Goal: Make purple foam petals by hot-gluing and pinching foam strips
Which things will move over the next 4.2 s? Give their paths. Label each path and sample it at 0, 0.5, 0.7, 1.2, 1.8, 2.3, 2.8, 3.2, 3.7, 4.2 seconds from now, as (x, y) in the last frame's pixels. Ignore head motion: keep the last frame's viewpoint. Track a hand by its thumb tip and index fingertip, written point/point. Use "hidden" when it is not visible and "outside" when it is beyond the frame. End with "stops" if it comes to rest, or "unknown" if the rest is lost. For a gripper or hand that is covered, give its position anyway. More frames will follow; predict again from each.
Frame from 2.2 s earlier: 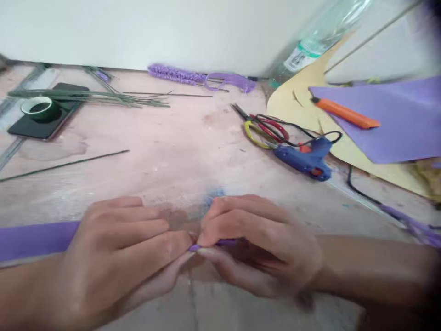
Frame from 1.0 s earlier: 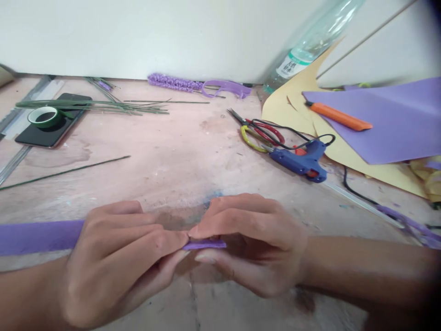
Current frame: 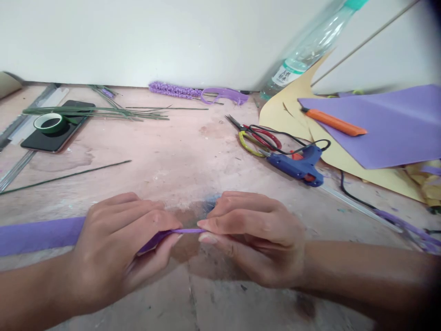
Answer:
purple foam strip: (76, 231) (73, 234) (71, 230) (88, 221) (155, 199) (181, 225) (168, 206) (164, 213) (158, 206) (159, 203)
blue hot glue gun: (297, 167) (297, 167) (297, 167) (297, 167) (297, 167) (297, 167) (297, 167) (298, 170) (262, 177) (238, 159)
left hand: (178, 226)/(175, 239) (177, 225)/(176, 236) (173, 223)/(179, 216) (167, 227)/(180, 234) (89, 100)/(111, 114) (151, 133)/(168, 126) (165, 292)/(186, 260) (119, 313)/(162, 295) (137, 295)/(167, 274) (148, 272)/(167, 251)
right hand: (201, 234)/(202, 240) (200, 232)/(204, 242) (207, 223)/(213, 229) (224, 240)/(237, 255) (236, 281)/(245, 304) (216, 313)/(217, 314) (293, 152)/(278, 147) (308, 162)/(282, 153) (272, 175)/(261, 164) (249, 172)/(241, 159)

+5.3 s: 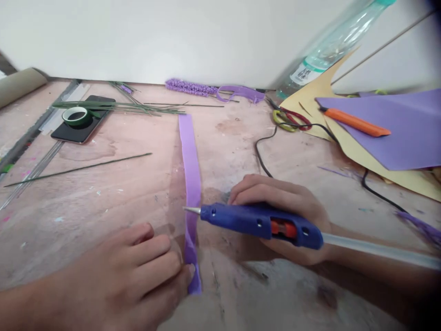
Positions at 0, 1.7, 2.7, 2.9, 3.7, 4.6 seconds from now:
purple foam strip: (193, 195) hidden (174, 181) (175, 188) (183, 190) (179, 188)
blue hot glue gun: (262, 223) (202, 137) (293, 149) (328, 172) (282, 241) (271, 261)
right hand: (251, 227)/(238, 209) (201, 153)/(190, 148) (296, 142)/(291, 147) (292, 179)/(280, 168) (276, 257)/(257, 235) (247, 242)/(246, 241)

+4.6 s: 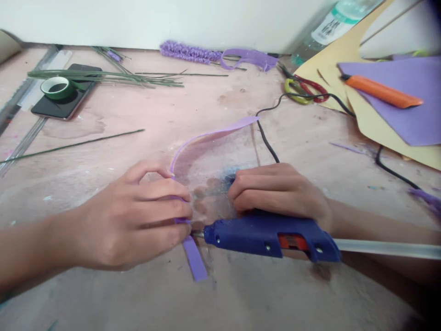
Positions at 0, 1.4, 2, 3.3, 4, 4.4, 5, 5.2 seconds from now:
purple foam strip: (174, 165) (232, 173) (227, 168) (228, 169) (228, 169) (230, 169) stops
blue hot glue gun: (270, 237) (270, 196) (256, 194) (254, 193) (254, 193) (256, 193) (259, 193) (261, 193)
left hand: (181, 230)/(185, 235) (164, 184)/(173, 191) (165, 180)/(179, 187) (163, 181)/(176, 189) (164, 180)/(175, 188) (163, 180)/(174, 189) (163, 180)/(179, 187) (163, 180)/(180, 186)
right hand: (245, 219)/(244, 218) (248, 200)/(249, 189) (239, 195)/(240, 191) (235, 191)/(240, 191) (235, 191)/(241, 190) (239, 193)/(242, 190) (241, 193)/(246, 190) (242, 194)/(246, 190)

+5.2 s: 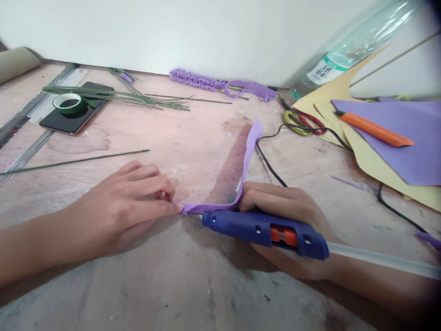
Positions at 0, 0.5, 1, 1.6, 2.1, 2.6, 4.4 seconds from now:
purple foam strip: (237, 200) (237, 199) (237, 199) (237, 199) (237, 201) (236, 202) (226, 203)
blue hot glue gun: (266, 231) (268, 232) (272, 233) (277, 234) (282, 236) (287, 237) hidden
left hand: (164, 206)/(180, 213) (164, 206)/(182, 213) (163, 206)/(179, 215) (164, 205)/(178, 216) (164, 205)/(176, 216) (164, 206)/(177, 215) (161, 219)/(168, 215)
right hand: (245, 228)/(250, 225) (247, 231)/(251, 226) (247, 228)/(256, 224) (251, 230)/(257, 225) (253, 229)/(258, 226) (255, 232)/(258, 225) unknown

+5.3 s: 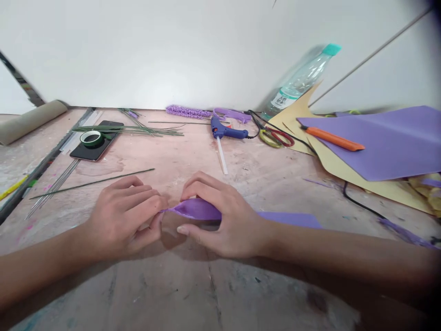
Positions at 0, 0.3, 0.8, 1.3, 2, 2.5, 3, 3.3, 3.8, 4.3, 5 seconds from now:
purple foam strip: (205, 211) (209, 213) (207, 217) (205, 220) (204, 228) (203, 229) (200, 232) (191, 232) (204, 222) (192, 232) (189, 228)
left hand: (160, 207)/(166, 215) (158, 214)/(167, 222) (167, 221)/(172, 225) (173, 226)/(174, 233) (186, 233)/(178, 243) (184, 228)/(167, 248) (180, 230)/(165, 250) (177, 228)/(166, 249) (174, 225)/(173, 242) (172, 228)/(176, 240) (170, 228)/(182, 230)
right hand: (177, 231)/(181, 207) (183, 227)/(188, 213) (185, 229)/(187, 217) (184, 234)/(184, 216) (191, 230)/(195, 224) (191, 230)/(195, 224) (191, 229)/(196, 227) (198, 226)/(198, 228) (194, 226)/(195, 221) (199, 225)/(199, 233) (195, 220)/(196, 225)

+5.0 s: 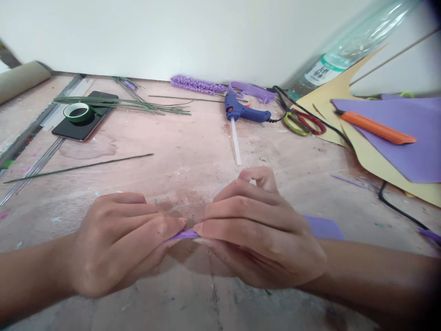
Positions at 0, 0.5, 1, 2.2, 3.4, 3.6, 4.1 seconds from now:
purple foam strip: (191, 234) (189, 235) (188, 238) (188, 234) (242, 212) (243, 212) (235, 236)
left hand: (167, 232)/(183, 235) (174, 236)/(180, 238) (175, 240)/(176, 243) (174, 231)/(174, 238) (169, 215)/(181, 219) (172, 212)/(178, 222) (185, 227)/(181, 235)
right hand: (200, 225)/(200, 233) (197, 224)/(199, 232) (193, 230)/(194, 230) (189, 237)/(193, 223) unknown

